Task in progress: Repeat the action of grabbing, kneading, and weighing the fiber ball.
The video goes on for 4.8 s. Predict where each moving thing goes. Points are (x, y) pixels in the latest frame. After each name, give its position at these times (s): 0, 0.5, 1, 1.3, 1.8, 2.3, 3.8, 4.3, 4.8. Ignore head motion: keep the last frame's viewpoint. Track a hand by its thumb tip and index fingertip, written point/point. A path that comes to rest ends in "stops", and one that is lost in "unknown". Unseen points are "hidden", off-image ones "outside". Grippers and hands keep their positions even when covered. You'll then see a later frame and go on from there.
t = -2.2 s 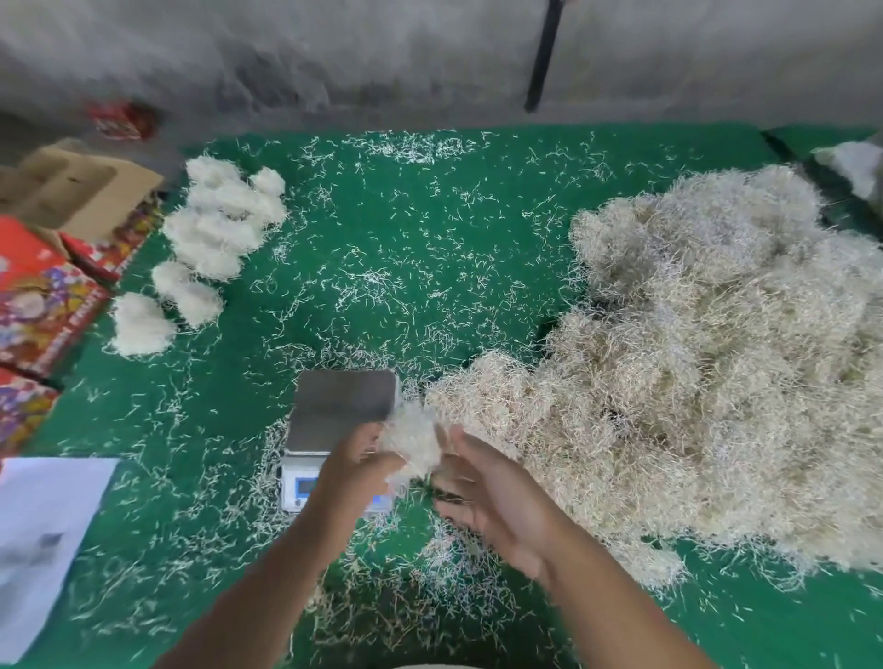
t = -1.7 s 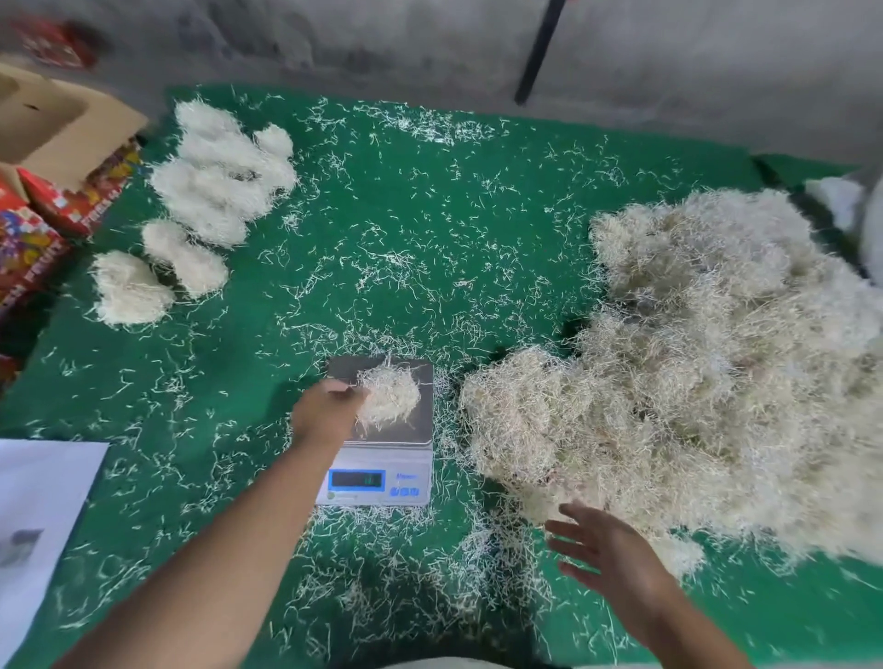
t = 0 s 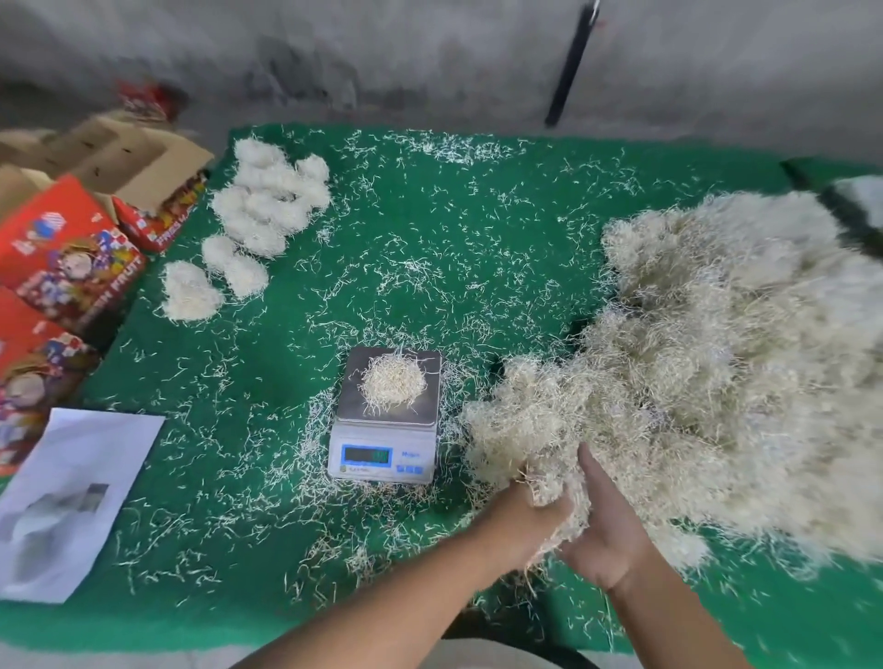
ball of white shredded fiber: (392, 382) (392, 382) (392, 382) (392, 382) (392, 378) (373, 379) (500, 420) (517, 374) (489, 378)
loose tuft of white shredded fiber: (556, 494) (416, 521) (343, 501) (380, 338) (385, 367) hidden hidden hidden hidden
left hand: (571, 490)/(532, 484) (403, 510)/(381, 494) (309, 482)/(323, 475) (358, 329)/(353, 345) (379, 358)/(360, 352) (319, 381)/(321, 377) (491, 360)/(501, 380) (501, 333)/(506, 353) unknown
right hand: (572, 447)/(535, 467) (666, 391)/(666, 382) (614, 415)/(668, 395) (571, 513)/(602, 486) (568, 548)/(584, 529) (530, 504)/(545, 488) (474, 435)/(504, 436) (541, 405)/(558, 438) (727, 390)/(725, 427)

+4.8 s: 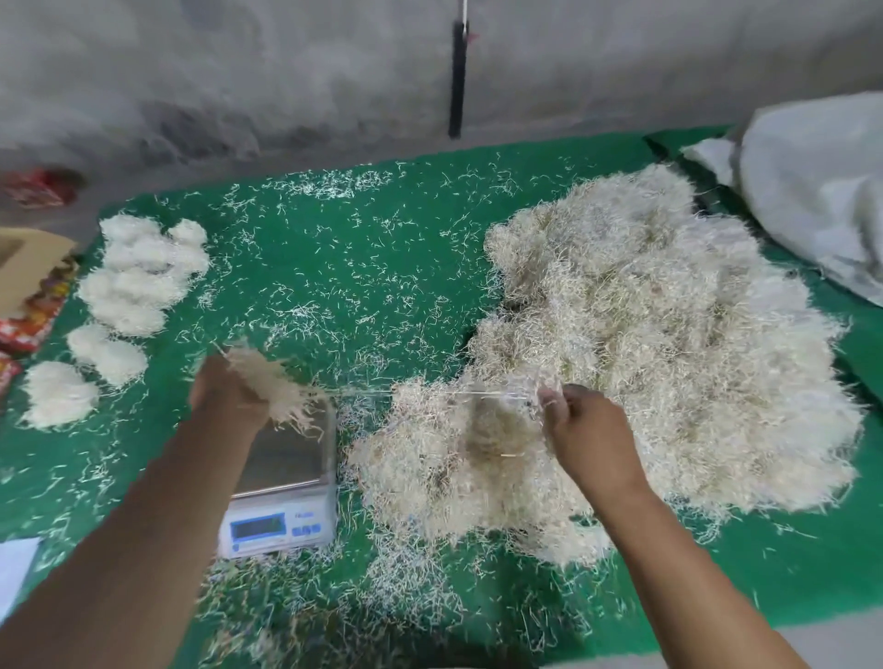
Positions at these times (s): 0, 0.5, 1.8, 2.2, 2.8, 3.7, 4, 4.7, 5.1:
ball of white shredded fiber: (338, 427) (307, 438) (374, 488) (403, 489) (271, 497) (254, 458) stops
right hand: (547, 392)/(551, 429) (493, 363)/(522, 328) unknown

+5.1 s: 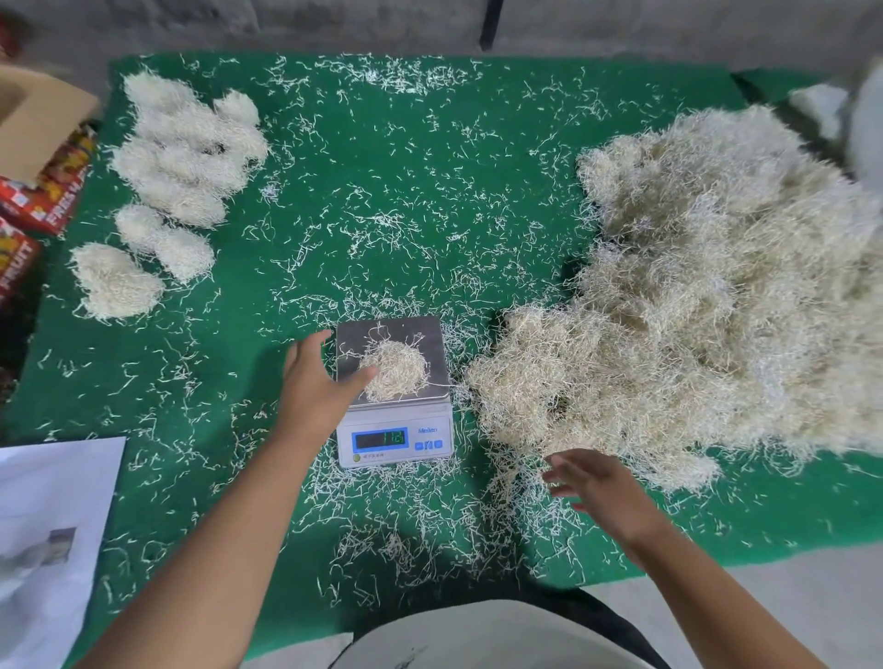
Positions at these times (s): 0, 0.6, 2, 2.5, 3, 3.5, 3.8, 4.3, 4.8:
ball of white shredded fiber: (393, 370) (413, 371) (489, 435) (359, 396) (408, 348) (392, 342) (384, 344) stops
left hand: (376, 367)/(329, 329) (422, 391)/(415, 341) (515, 399)/(461, 382) (378, 377)/(339, 355) (386, 372)/(412, 325) (358, 373)/(373, 305) (345, 382)/(324, 334) (333, 401)/(317, 365) (326, 418)/(311, 383)
right hand: (552, 457)/(545, 462) (561, 466)/(556, 470) (524, 398)/(529, 417) (681, 374)/(680, 366) (679, 368)/(689, 366) (611, 349)/(606, 343) (564, 360)/(555, 353) (531, 378)/(521, 374) (526, 389)/(517, 391)

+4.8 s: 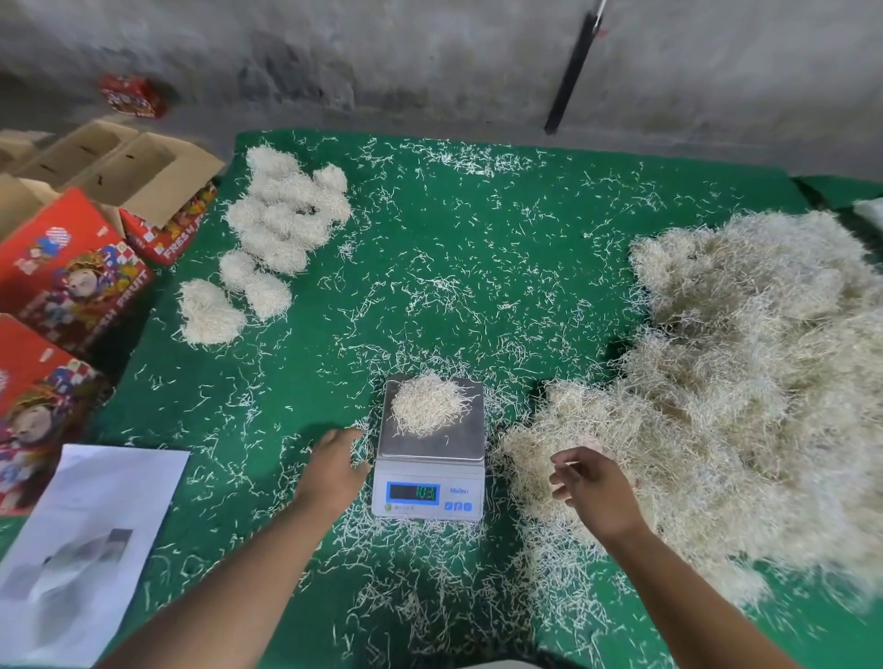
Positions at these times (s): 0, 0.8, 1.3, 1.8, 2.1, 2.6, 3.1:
ball of white shredded fiber: (428, 404) (428, 404) (462, 435) (480, 487) (455, 452) (397, 375) (616, 416)
left hand: (367, 464)/(358, 428) (453, 432)/(414, 355) (465, 448)/(488, 427) (467, 433)/(484, 440) (443, 407)/(465, 398) (415, 297)/(426, 353) (545, 268)/(639, 212)
right hand: (562, 466)/(553, 467) (572, 508)/(565, 509) (588, 522)/(577, 523) (518, 431)/(469, 439) (459, 386)/(411, 406) (453, 267)/(366, 292) (663, 213)/(474, 251)

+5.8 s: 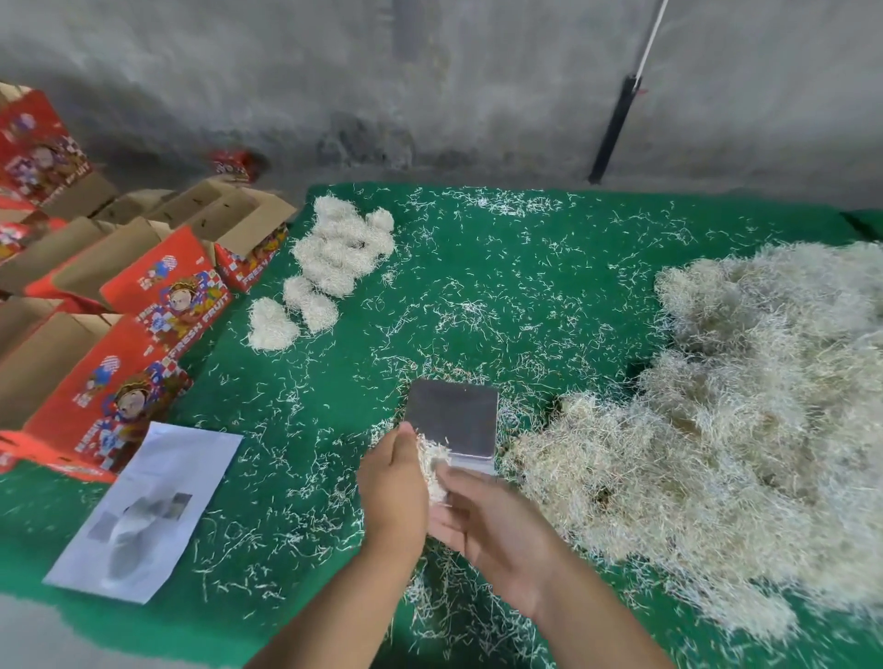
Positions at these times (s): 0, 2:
ball of white shredded fiber: (430, 466) (454, 415)
left hand: (405, 430)/(425, 452) outside
right hand: (425, 472)/(414, 486) (530, 508)/(521, 504)

